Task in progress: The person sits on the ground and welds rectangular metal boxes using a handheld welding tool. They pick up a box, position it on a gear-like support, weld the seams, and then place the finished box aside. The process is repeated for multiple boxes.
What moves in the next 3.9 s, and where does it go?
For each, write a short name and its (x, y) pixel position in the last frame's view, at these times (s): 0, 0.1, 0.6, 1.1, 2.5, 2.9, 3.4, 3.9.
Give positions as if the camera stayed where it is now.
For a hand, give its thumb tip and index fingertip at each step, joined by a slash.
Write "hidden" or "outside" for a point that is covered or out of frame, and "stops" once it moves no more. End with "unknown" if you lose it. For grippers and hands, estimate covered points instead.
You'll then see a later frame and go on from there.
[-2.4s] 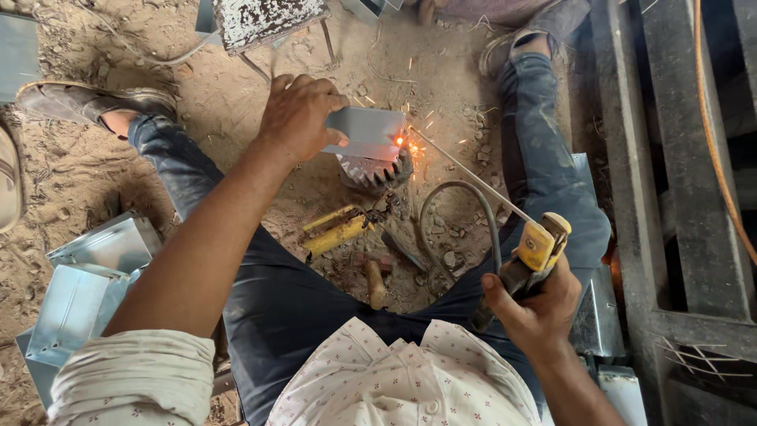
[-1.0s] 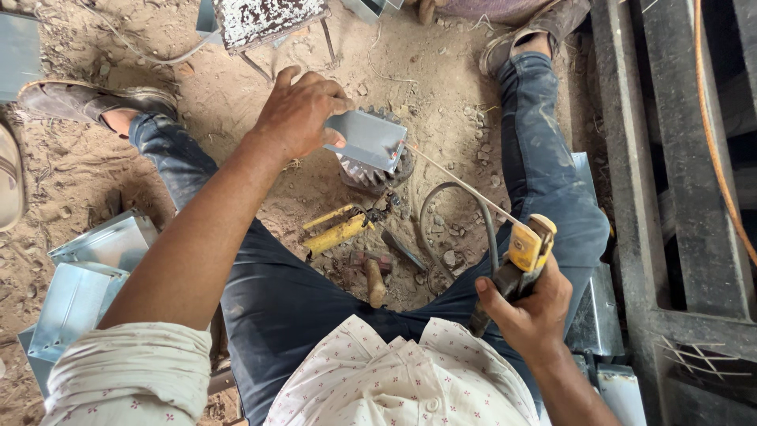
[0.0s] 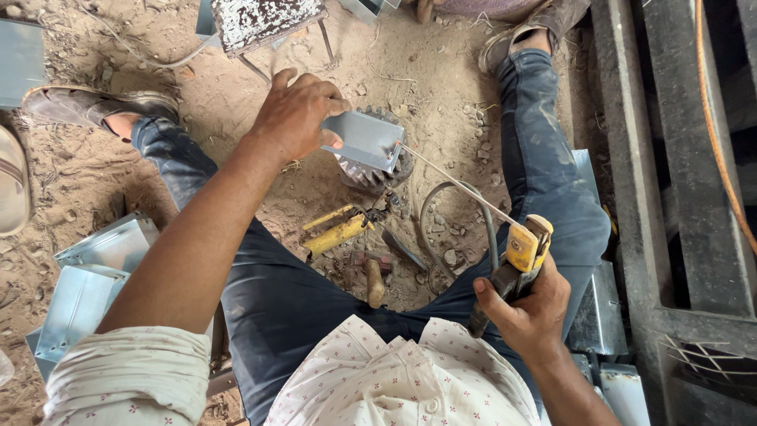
right hand: (479, 277)/(506, 264) (479, 278)/(506, 265) (483, 279)/(512, 262) (478, 280)/(505, 266) (476, 276)/(504, 263) (474, 274)/(501, 261) (479, 274)/(511, 247) (476, 275)/(503, 261)

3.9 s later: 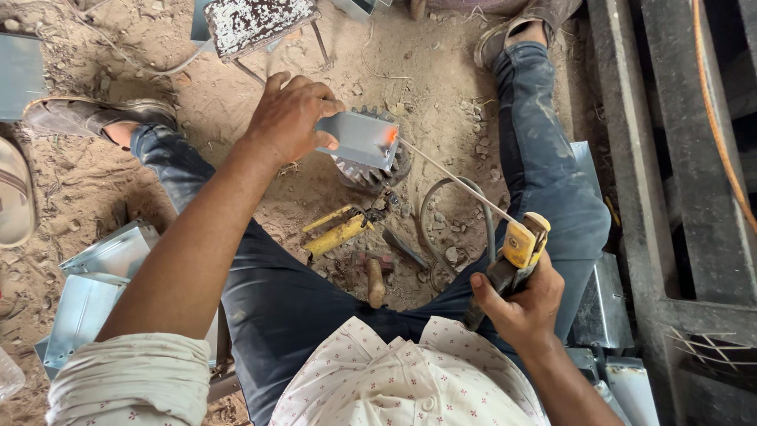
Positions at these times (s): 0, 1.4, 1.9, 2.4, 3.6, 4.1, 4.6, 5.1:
yellow and black welding electrode holder with rod: (515, 260) (511, 258) (513, 258) (519, 256) (512, 241) (510, 241) (535, 240) (523, 232)
right hand: (476, 274)/(504, 259) (477, 274)/(502, 257) (475, 272)/(502, 257) (479, 269)/(506, 255) (474, 255)/(504, 238) (473, 257)/(500, 239) (493, 251)/(522, 239) (507, 231)/(511, 224)

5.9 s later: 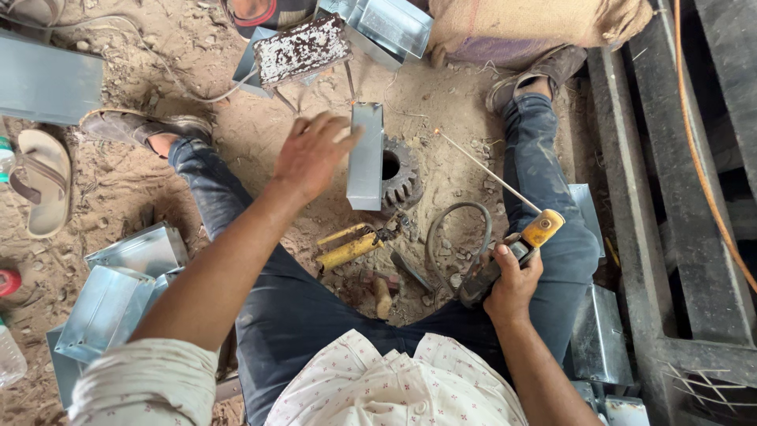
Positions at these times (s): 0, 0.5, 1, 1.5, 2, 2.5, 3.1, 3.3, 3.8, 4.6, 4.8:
rectangular galvanized metal box: (365, 156) (383, 159) stops
yellow and black welding electrode holder with rod: (520, 251) (527, 256) (523, 268) (520, 253) (522, 251) (522, 255) (518, 266) stops
left hand: (328, 150)/(361, 135) (373, 174)/(381, 133) (365, 174)/(367, 138) (364, 176)/(365, 138) (364, 174)/(367, 138) (362, 178)/(370, 138) stops
right hand: (501, 246)/(510, 240) (502, 252)/(516, 245) (487, 278)/(514, 269) (484, 264)/(511, 249) (484, 264)/(513, 244) (484, 265)/(513, 252) (481, 275)/(508, 263) stops

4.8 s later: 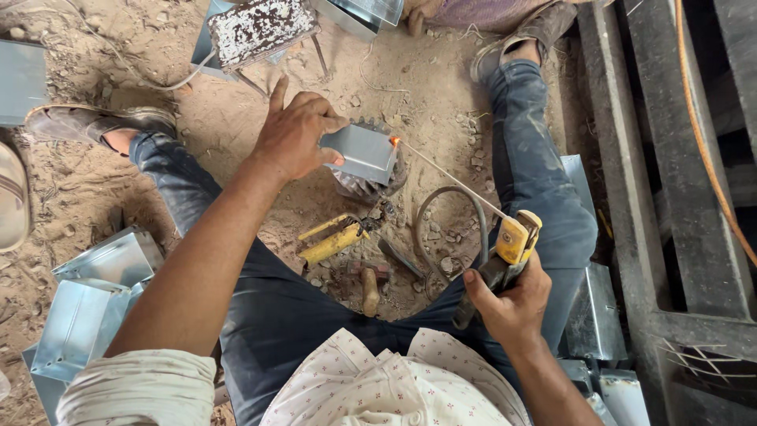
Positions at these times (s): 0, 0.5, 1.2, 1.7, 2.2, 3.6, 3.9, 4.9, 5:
yellow and black welding electrode holder with rod: (504, 259) (504, 259) (509, 261) (503, 258) (516, 262) (520, 263) (505, 263) stops

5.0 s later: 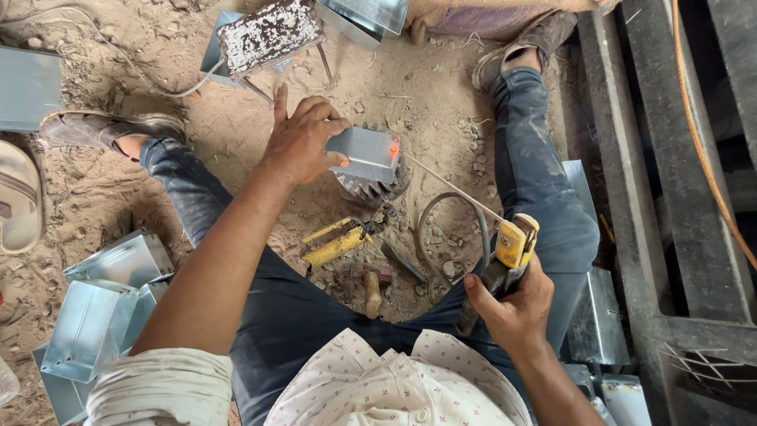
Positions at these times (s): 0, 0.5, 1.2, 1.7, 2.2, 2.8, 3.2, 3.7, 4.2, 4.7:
yellow and black welding electrode holder with rod: (504, 264) (516, 260) (500, 261) (515, 264) (509, 270) (509, 272) (507, 271) (505, 272) (545, 264) (519, 252)
right hand: (468, 275)/(495, 262) (476, 273)/(504, 260) (466, 273)/(491, 260) (476, 276)/(501, 260) (472, 282)/(499, 270) (472, 286)/(498, 274) (470, 286)/(496, 274) (471, 288)/(494, 279) (508, 267)/(530, 254) (501, 252)/(510, 240)

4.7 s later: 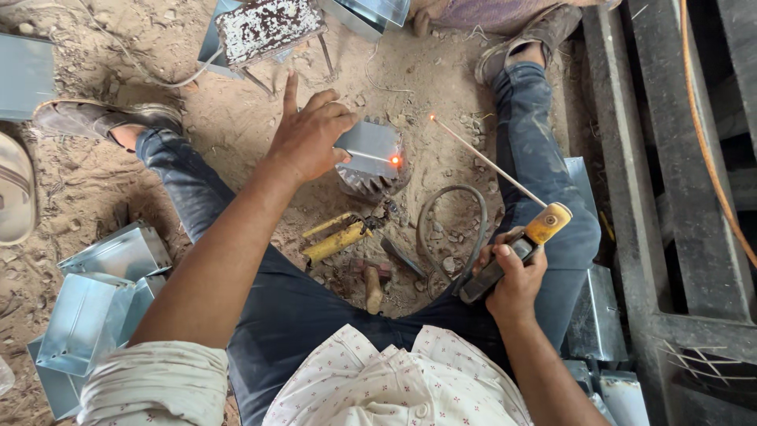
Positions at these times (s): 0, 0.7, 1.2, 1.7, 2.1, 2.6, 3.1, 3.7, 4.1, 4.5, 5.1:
rectangular galvanized metal box: (362, 147) (359, 139) (361, 144) (350, 131) (348, 147) (352, 143) (349, 129) (343, 136) (351, 128) (347, 124) (343, 135)
yellow and black welding electrode holder with rod: (522, 248) (523, 247) (520, 239) (520, 245) (522, 251) (519, 249) (521, 243) (515, 240) (515, 249) (506, 253) (520, 250)
left hand: (346, 163)/(358, 118) (341, 166)/(331, 121) (342, 174)/(328, 126) (349, 159)/(346, 130) (348, 171)/(349, 157) (355, 117)/(360, 106) (343, 136)/(346, 134) (366, 146)/(328, 80) (367, 188)/(354, 139) (360, 181)/(353, 134) (360, 161)/(346, 116)
right hand: (503, 248)/(513, 237) (506, 241)/(515, 233) (505, 237)/(509, 219) (503, 241)/(507, 221) (508, 245)/(511, 227) (505, 246)/(509, 225) (504, 242)/(509, 222) (498, 238)/(504, 219) (491, 250)/(503, 235) (474, 256)/(493, 242) (503, 247)/(507, 233)

